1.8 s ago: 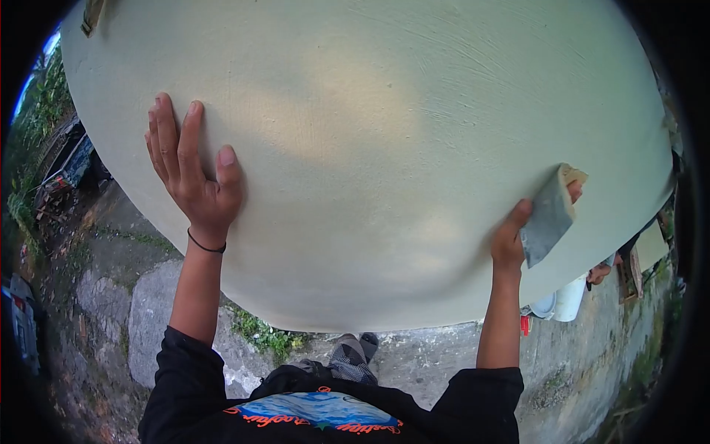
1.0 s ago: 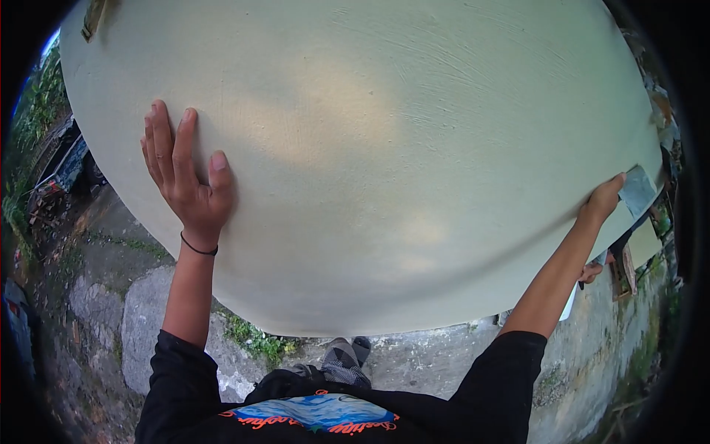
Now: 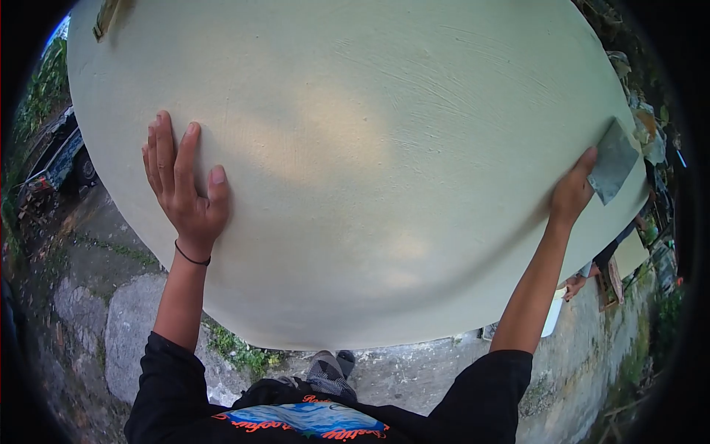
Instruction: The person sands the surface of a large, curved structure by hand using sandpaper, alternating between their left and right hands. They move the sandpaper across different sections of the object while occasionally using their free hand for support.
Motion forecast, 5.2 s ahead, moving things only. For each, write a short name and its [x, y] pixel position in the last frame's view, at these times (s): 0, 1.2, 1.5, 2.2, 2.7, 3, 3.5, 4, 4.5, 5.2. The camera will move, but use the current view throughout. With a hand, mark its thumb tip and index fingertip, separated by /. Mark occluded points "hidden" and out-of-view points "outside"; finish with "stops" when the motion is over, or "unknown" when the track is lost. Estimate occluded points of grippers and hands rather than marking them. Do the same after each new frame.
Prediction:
folded tan and grey sandpaper: [612, 161] [612, 136] [416, 216] [566, 230] [545, 236] [522, 213] [499, 223] [493, 209] [429, 184] [389, 100]
right hand: [594, 152]/[595, 143] [582, 126]/[584, 118] [421, 218]/[417, 190] [544, 219]/[537, 212] [531, 223]/[538, 219] [491, 211]/[526, 192] [482, 225]/[509, 199] [467, 212]/[515, 186] [418, 191]/[418, 148] [367, 111]/[350, 56]

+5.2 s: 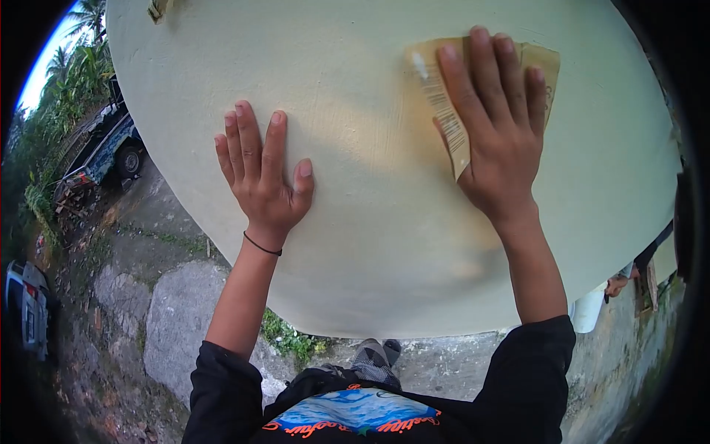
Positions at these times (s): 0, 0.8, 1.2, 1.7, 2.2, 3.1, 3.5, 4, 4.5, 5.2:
folded tan and grey sandpaper: [477, 94] [479, 93] [373, 300] [369, 324] [403, 311] [526, 240] [567, 220] [497, 217] [507, 232] [571, 184]
left hand: [305, 159]/[283, 110] [302, 161]/[284, 112] [324, 294]/[333, 277] [341, 320]/[346, 333] [344, 334]/[344, 343] [324, 227]/[284, 205] [322, 232]/[284, 211] [323, 231]/[289, 209] unknown
right hand: [455, 103]/[442, 51] [451, 117]/[455, 65] [395, 295]/[390, 280] [394, 318]/[382, 314] [417, 307]/[415, 297] [513, 235]/[546, 217] [550, 204]/[577, 197] [472, 215]/[517, 190] [485, 228]/[521, 202] [552, 169]/[587, 156]

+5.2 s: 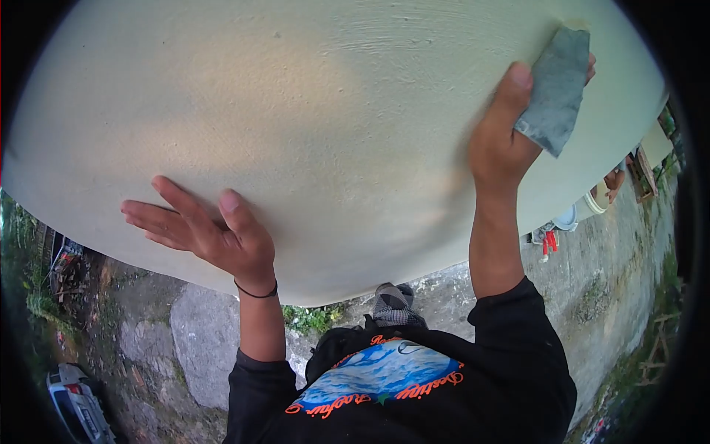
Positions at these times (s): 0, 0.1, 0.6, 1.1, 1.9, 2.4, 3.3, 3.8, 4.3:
folded tan and grey sandpaper: [555, 89] [437, 147] [439, 135] [448, 128] [461, 195] [388, 216] [225, 309] [158, 256] [198, 263]
left hand: [221, 197]/[158, 174] [216, 166]/[141, 140] [231, 185]/[159, 158] [230, 185]/[165, 158] [209, 199]/[166, 186] [226, 228]/[172, 213] [244, 326]/[253, 316] [198, 262]/[172, 259] [236, 267]/[202, 262]
right hand: [517, 70]/[569, 44] [405, 160]/[428, 110] [400, 142]/[436, 67] [404, 136]/[418, 70] [435, 182]/[465, 140] [367, 224]/[353, 207] [435, 240]/[458, 216] [454, 206]/[494, 184] [456, 207]/[492, 185]

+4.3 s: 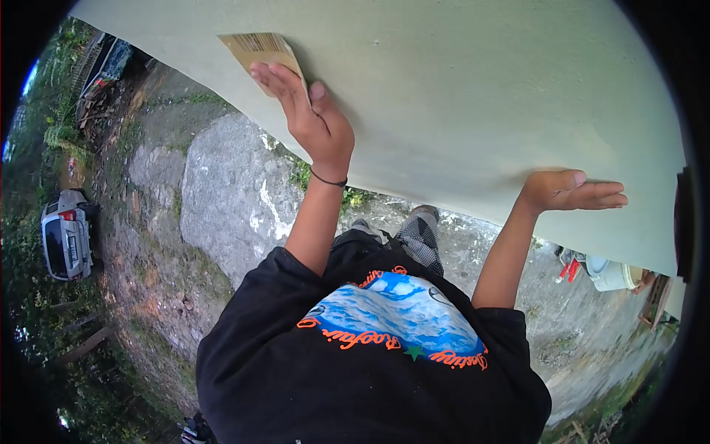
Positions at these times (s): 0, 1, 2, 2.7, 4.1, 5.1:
folded tan and grey sandpaper: [266, 60] [164, 16] outside [369, 43] hidden hidden
left hand: [316, 84]/[271, 60] [239, 26]/[195, 11] outside [397, 89]/[378, 39] unknown

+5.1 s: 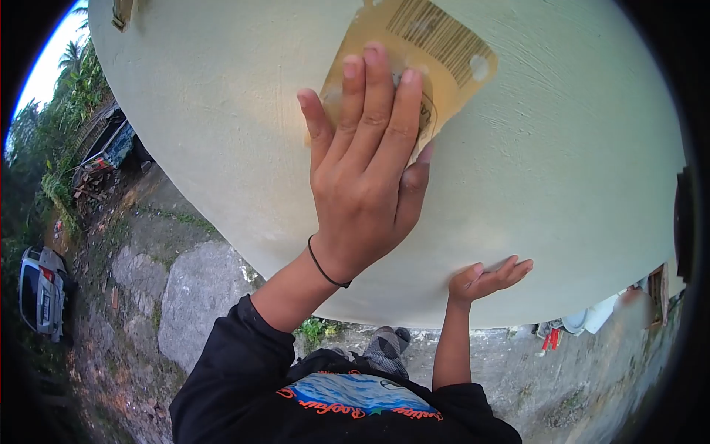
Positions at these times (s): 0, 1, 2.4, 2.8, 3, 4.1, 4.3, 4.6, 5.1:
folded tan and grey sandpaper: [402, 72] [344, 113] [243, 212] [233, 204] [267, 237] [295, 257] [261, 228] [185, 93] outside
left hand: [409, 142]/[408, 71] [352, 169]/[345, 117] [265, 233]/[246, 213] [257, 228]/[237, 207] [288, 256]/[269, 235] [317, 263]/[285, 253] [287, 232]/[250, 232] [217, 110]/[182, 76] unknown

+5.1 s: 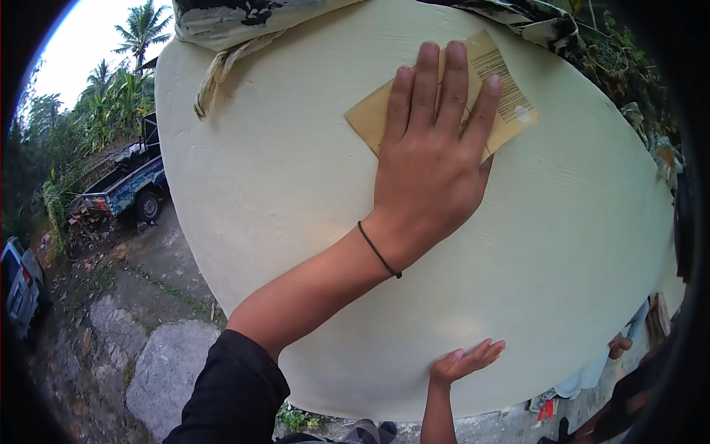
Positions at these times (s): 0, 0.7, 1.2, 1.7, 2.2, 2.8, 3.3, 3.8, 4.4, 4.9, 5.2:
folded tan and grey sandpaper: [444, 109] [459, 199] [451, 172] [425, 67] [341, 204] [236, 262] [236, 269] [249, 275] [263, 283] [338, 351] [295, 280]
left hand: [476, 140]/[483, 77] [464, 223]/[506, 185] [462, 207]/[495, 174] [464, 98]/[463, 42] [357, 237]/[352, 187] [262, 279]/[237, 256] [257, 275]/[230, 253] [271, 289]/[246, 266] [287, 300]/[260, 276] [346, 363]/[337, 341] [324, 288]/[292, 262]

